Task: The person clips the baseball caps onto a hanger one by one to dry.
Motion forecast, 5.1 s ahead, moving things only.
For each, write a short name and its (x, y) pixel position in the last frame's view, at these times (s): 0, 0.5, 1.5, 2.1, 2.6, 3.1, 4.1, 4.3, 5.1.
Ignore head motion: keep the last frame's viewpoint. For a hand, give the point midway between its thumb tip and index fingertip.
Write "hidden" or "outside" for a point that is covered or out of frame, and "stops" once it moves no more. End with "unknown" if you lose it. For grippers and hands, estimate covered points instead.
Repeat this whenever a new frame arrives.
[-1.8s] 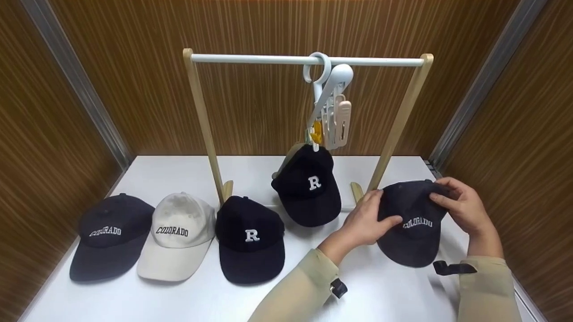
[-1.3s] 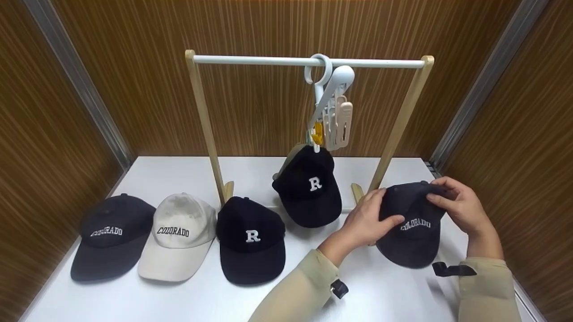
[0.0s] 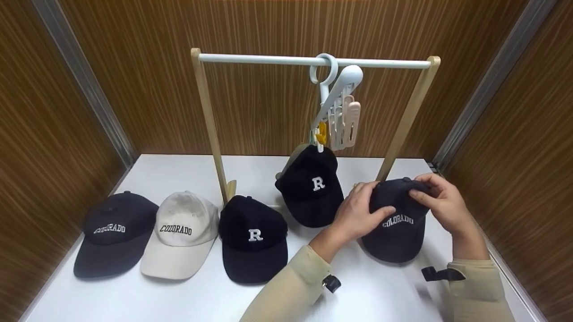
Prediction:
dark gray COLORADO baseball cap: (395, 219) (384, 221) (367, 223) (358, 222) (344, 218) (331, 216) (316, 208) (314, 204) (311, 195)
left hand: (391, 193) (385, 193) (369, 193) (357, 187) (344, 182) (331, 179) (314, 169) (313, 165) (310, 156)
right hand: (416, 187) (403, 188) (385, 188) (375, 182) (363, 179) (351, 178) (336, 169) (335, 165) (331, 154)

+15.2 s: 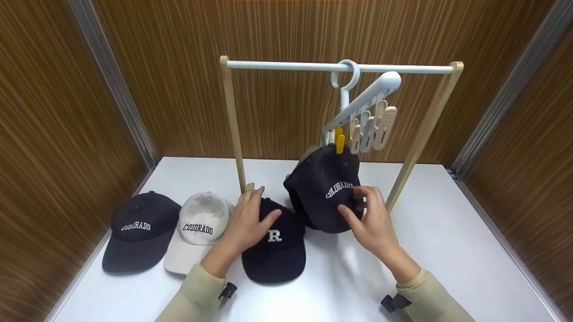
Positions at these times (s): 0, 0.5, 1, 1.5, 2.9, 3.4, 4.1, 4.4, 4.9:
left hand: (276, 196) (272, 195) (269, 196) (265, 198) (260, 207) (260, 209) (264, 217) (264, 220) (265, 224)
right hand: (351, 196) (342, 204) (326, 214) (312, 216) (289, 212) (286, 214) (286, 218) (284, 221) (285, 229)

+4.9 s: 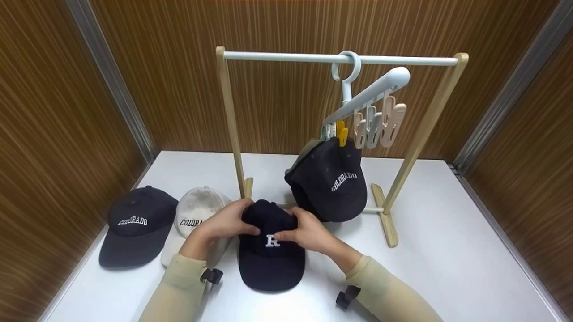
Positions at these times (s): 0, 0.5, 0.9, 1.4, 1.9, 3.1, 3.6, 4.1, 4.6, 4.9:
black baseball cap with white R: (271, 244) (272, 245) (273, 243) (275, 240) (279, 238) (296, 231) (306, 224) (319, 217) (329, 213) (332, 211)
left hand: (264, 220) (265, 220) (266, 218) (269, 213) (272, 208) (288, 194) (300, 187) (314, 178) (324, 173) (328, 171)
right hand: (283, 224) (285, 224) (284, 218) (289, 211) (295, 206) (313, 194) (324, 188) (336, 181) (347, 176) (351, 174)

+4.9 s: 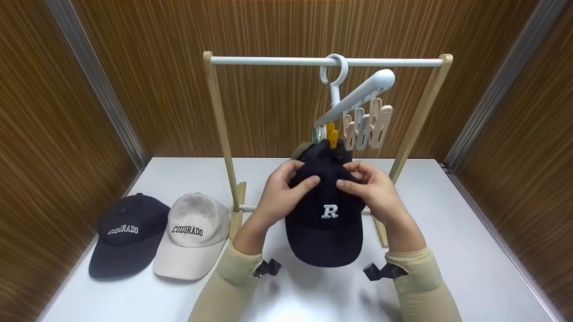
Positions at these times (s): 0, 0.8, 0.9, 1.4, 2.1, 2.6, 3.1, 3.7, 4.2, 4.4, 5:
black baseball cap with white R: (325, 213) (328, 209) (327, 209) (328, 204) (334, 199) (335, 196) (333, 195) (332, 193) (329, 193) stops
left hand: (320, 173) (327, 165) (328, 164) (328, 160) (335, 155) (338, 151) (336, 150) (334, 149) stops
right hand: (343, 176) (348, 172) (348, 171) (348, 166) (354, 160) (356, 157) (355, 154) (349, 141) (347, 130) (349, 130) (349, 123)

